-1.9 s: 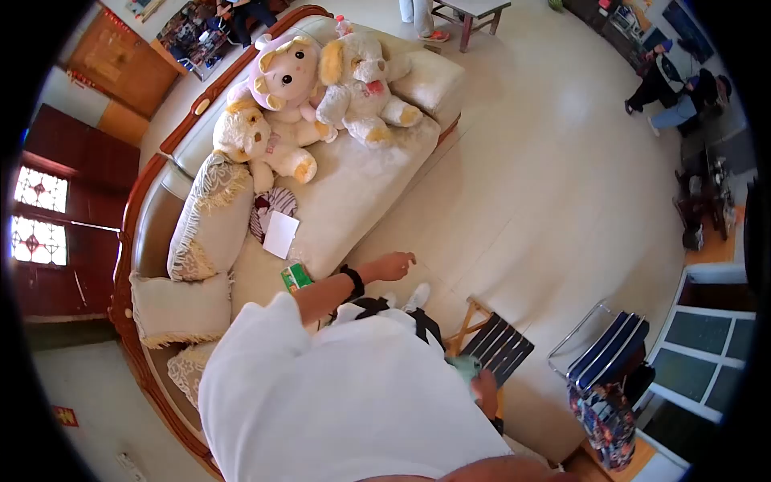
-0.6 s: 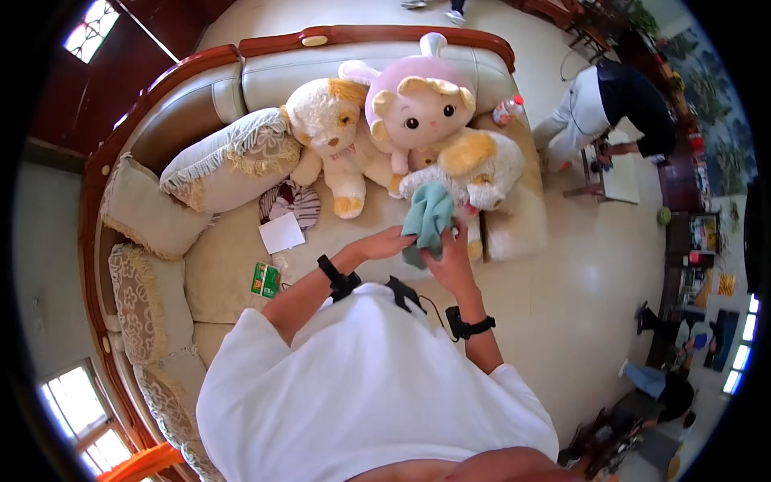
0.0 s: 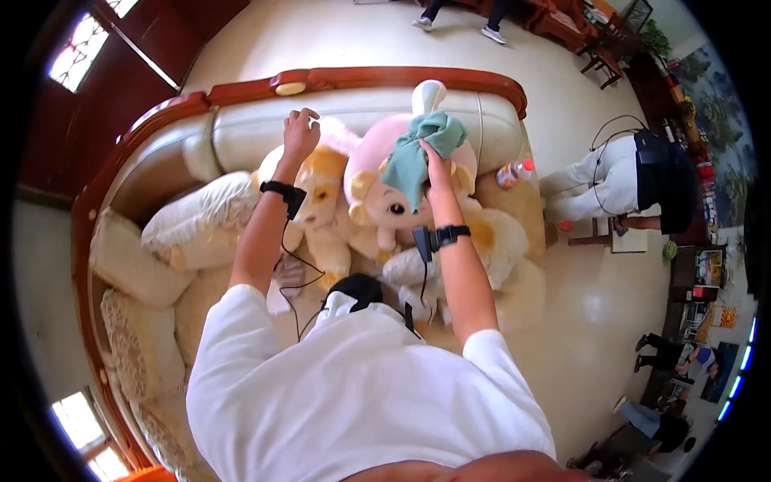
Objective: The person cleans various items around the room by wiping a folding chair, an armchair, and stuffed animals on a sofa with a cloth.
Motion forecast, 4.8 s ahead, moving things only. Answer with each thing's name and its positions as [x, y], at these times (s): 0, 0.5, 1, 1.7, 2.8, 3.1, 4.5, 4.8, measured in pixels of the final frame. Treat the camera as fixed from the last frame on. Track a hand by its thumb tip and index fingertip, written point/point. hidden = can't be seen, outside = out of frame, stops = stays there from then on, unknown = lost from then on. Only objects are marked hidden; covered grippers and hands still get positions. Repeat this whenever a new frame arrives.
green cleaning cloth: [422, 151] [482, 164] [477, 160] [456, 75] [436, 64] [431, 81] [418, 77] [480, 82]
left hand: [314, 126]/[314, 116] [380, 105]/[380, 98] [374, 107]/[376, 99] [407, 102]/[405, 96] stops
right hand: [427, 143]/[433, 137] [488, 166]/[489, 171] [480, 156]/[480, 162] [446, 86]/[446, 73] [398, 66]/[412, 65] [405, 65]/[407, 70] [412, 64]/[415, 63] [486, 68]/[486, 68]

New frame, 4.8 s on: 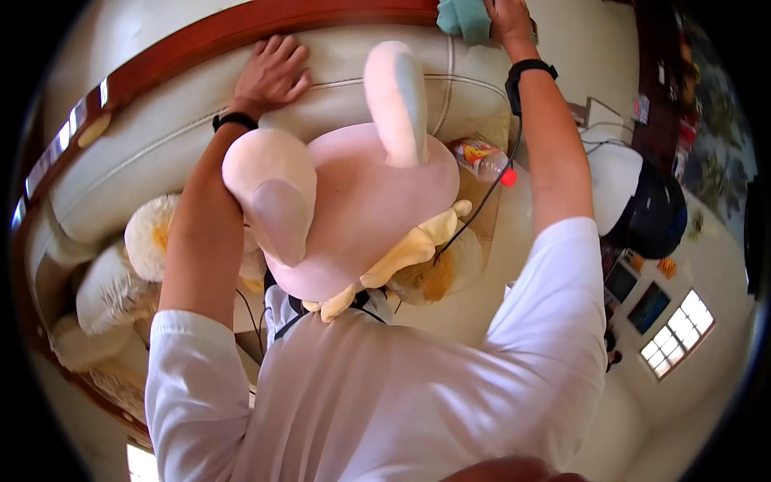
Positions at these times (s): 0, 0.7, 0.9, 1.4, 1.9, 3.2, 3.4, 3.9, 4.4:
green cleaning cloth: [465, 18] [396, 13] [416, 77] [384, 224] [385, 189] [355, 333] [384, 351] [424, 372] [411, 279]
white plush dog with orange ears and red tongue: [436, 271] [436, 271] [436, 271] [436, 271] [436, 271] [418, 291] [416, 283] [413, 312] [413, 263]
pink plush doll with bunny ears: [355, 211] [355, 211] [355, 211] [359, 198] [344, 188] [335, 216] stops
left hand: [305, 71]/[299, 56] [316, 69]/[305, 54] [315, 69]/[307, 53] [320, 71]/[311, 60] [319, 80]/[311, 64] [386, 312]/[407, 298] [382, 308]/[394, 290] [371, 326]/[384, 316] [376, 256]/[373, 232]
right hand: outside [431, 17]/[430, 11] [432, 85]/[445, 72] [375, 255]/[398, 228] [381, 211]/[390, 191] [365, 333]/[368, 318] [392, 350]/[393, 338] [421, 379]/[434, 374] [404, 280]/[436, 263]

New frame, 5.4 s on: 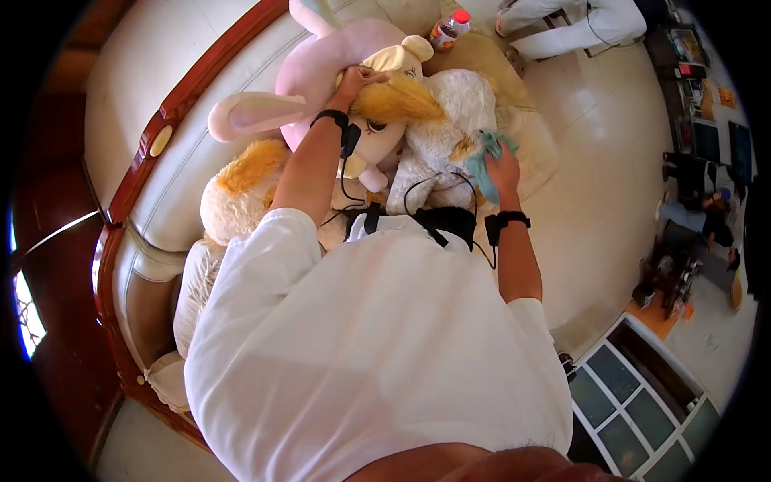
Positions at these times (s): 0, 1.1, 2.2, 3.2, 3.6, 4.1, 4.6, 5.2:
green cleaning cloth: [487, 163] [451, 200] [524, 151] [501, 94] [498, 101] [494, 104] [510, 89] [519, 101]
white plush dog with orange ears and red tongue: [448, 127] [454, 152] [457, 135] [454, 149] [447, 134] [452, 135] [428, 132] [428, 132]
left hand: [390, 77]/[382, 82] [413, 191]/[425, 157] [478, 131]/[475, 91] [452, 99]/[443, 75] [441, 100]/[429, 81] [452, 89]/[455, 60] [510, 101]/[511, 81] [502, 89]/[508, 75]
right hand: [484, 152]/[497, 136] [424, 184]/[414, 170] [532, 156]/[541, 152] [502, 94]/[504, 87] [492, 114]/[494, 99] [492, 117]/[492, 102] [504, 101]/[515, 96] [583, 103]/[581, 105]

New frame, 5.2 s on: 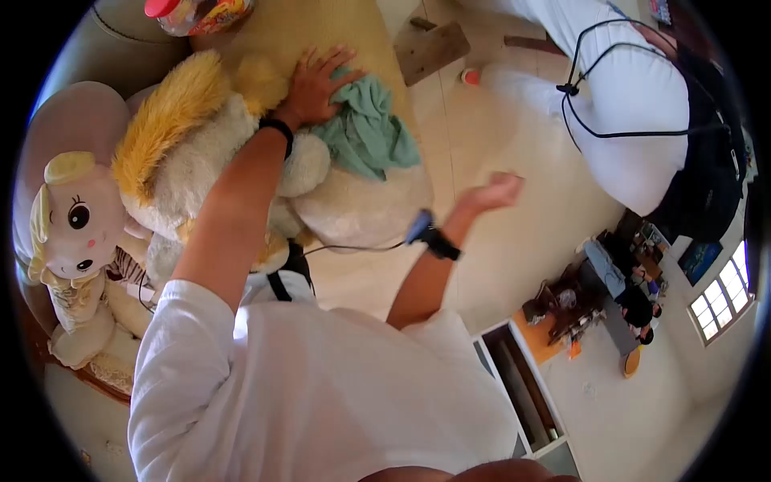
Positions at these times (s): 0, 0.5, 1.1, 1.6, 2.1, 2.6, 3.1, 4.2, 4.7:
green cleaning cloth: [367, 127] [366, 125] [359, 122] [383, 141] [382, 115] [388, 142] [339, 174] [328, 97] [304, 56]
white plush dog with orange ears and red tongue: [199, 163] [199, 163] [199, 163] [199, 163] [199, 163] [199, 163] [199, 163] [249, 158] [267, 153]
pink plush doll with bunny ears: [75, 187] [75, 187] [75, 187] [75, 187] [75, 187] [75, 187] [75, 187] [75, 187] [92, 173]
left hand: [347, 97]/[367, 72] [345, 96]/[366, 72] [343, 85]/[357, 63] [356, 134]/[362, 106] [358, 78]/[368, 54] [354, 160]/[362, 120] [295, 203]/[296, 168] [207, 116]/[189, 89] [223, 99]/[214, 75]
right hand: [501, 168]/[496, 169] [453, 141]/[457, 153] [387, 155]/[397, 156] [379, 151]/[404, 146] [388, 152]/[402, 152] [383, 156]/[400, 155] [306, 181]/[309, 158] [319, 118]/[307, 92] [294, 48]/[285, 32]

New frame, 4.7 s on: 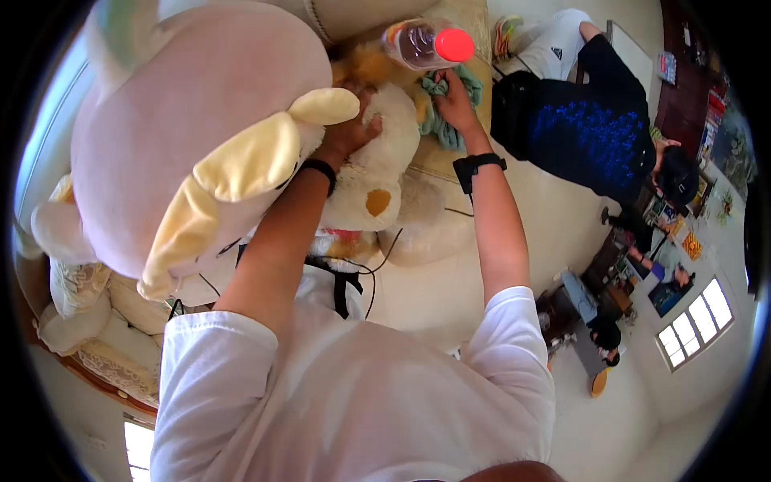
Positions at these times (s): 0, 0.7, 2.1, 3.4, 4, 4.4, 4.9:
green cleaning cloth: [446, 106] [475, 192] [419, 237] [469, 177] [474, 176] [474, 179] [477, 203]
white plush dog with orange ears and red tongue: [371, 169] [373, 174] [338, 152] [357, 160] [370, 210] [356, 219] [336, 232]
pink plush doll with bunny ears: [199, 139] [211, 140] [188, 212] stops
left hand: [380, 118]/[373, 91] [383, 119]/[380, 95] [358, 82]/[359, 62] [352, 83]/[352, 64] [353, 246]/[353, 204] [367, 241]/[349, 214] [324, 196]/[296, 178]
right hand: [436, 94]/[436, 79] [486, 180]/[499, 176] [408, 257]/[415, 239] [451, 176]/[473, 162] [450, 174]/[475, 164] [452, 174]/[474, 163] [457, 171]/[474, 162]

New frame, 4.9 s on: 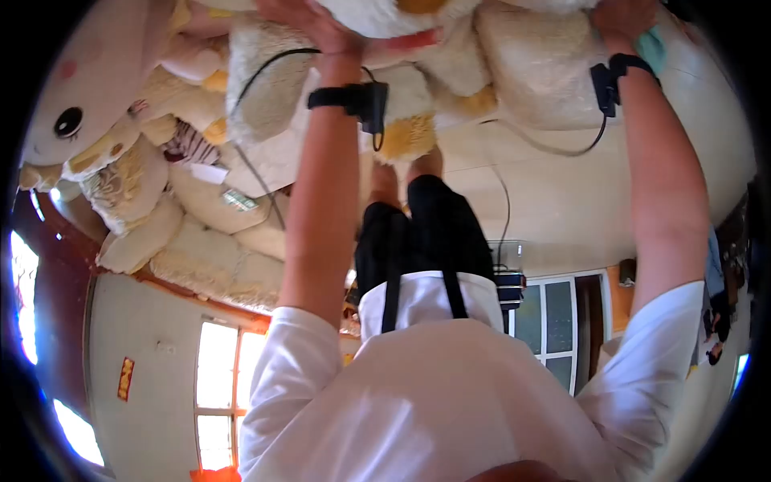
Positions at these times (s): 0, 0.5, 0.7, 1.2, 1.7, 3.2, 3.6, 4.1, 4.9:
green cleaning cloth: [648, 46] [648, 49] [650, 51] [649, 43] [644, 22] [629, 51] [621, 64] [590, 80] [568, 95]
white plush dog with orange ears and red tongue: [379, 42] [410, 105] stops
left hand: outside [485, 129]/[484, 119] [532, 98]/[534, 93] [484, 33]/[469, 35] [470, 17]/[471, 28] [479, 13]/[469, 19] [547, 89]/[538, 86] [585, 69]/[574, 55] [554, 96]/[533, 80]
right hand: outside outside outside outside outside [600, 26]/[628, 13] [602, 29]/[614, 7] [575, 65]/[597, 34] [551, 114]/[571, 80]

